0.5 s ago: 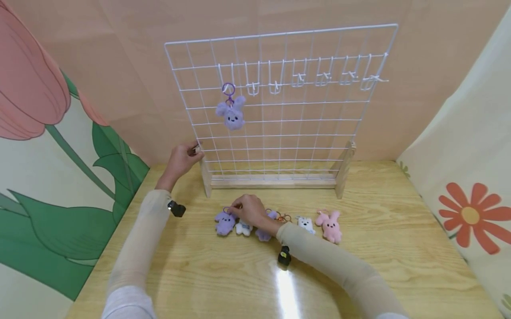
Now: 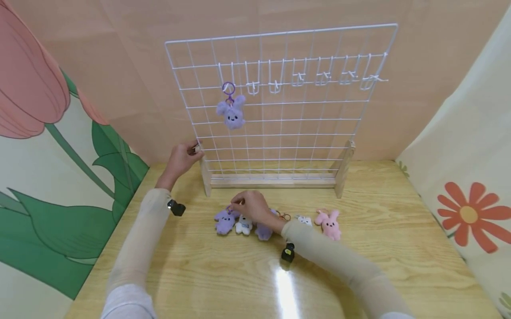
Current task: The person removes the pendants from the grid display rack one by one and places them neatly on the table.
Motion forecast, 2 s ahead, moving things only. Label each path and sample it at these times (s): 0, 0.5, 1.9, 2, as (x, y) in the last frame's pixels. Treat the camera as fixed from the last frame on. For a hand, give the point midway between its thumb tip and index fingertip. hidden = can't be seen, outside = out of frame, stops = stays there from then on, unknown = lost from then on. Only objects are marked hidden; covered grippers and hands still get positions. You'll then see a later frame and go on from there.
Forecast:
right hand: (240, 204) (239, 188) (246, 104) unknown

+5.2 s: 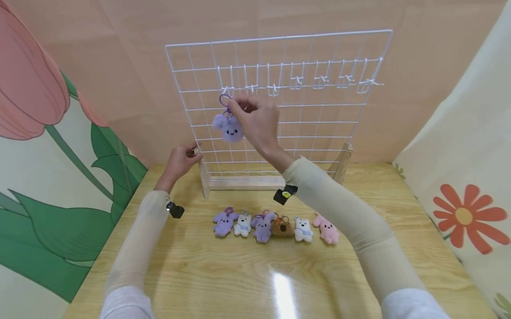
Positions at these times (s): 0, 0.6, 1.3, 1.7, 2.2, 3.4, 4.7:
purple plush bunny keychain: hidden (224, 148) (223, 173) (217, 187) (214, 202) (200, 225) (203, 222)

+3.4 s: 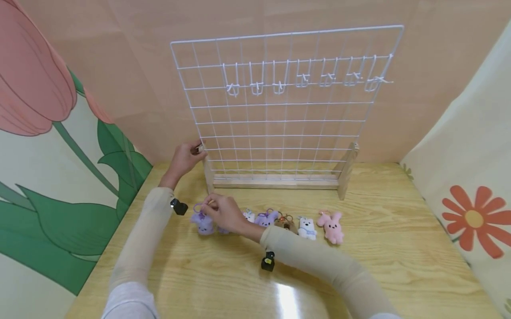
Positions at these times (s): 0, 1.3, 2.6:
right hand: (211, 208) (216, 201) (225, 203)

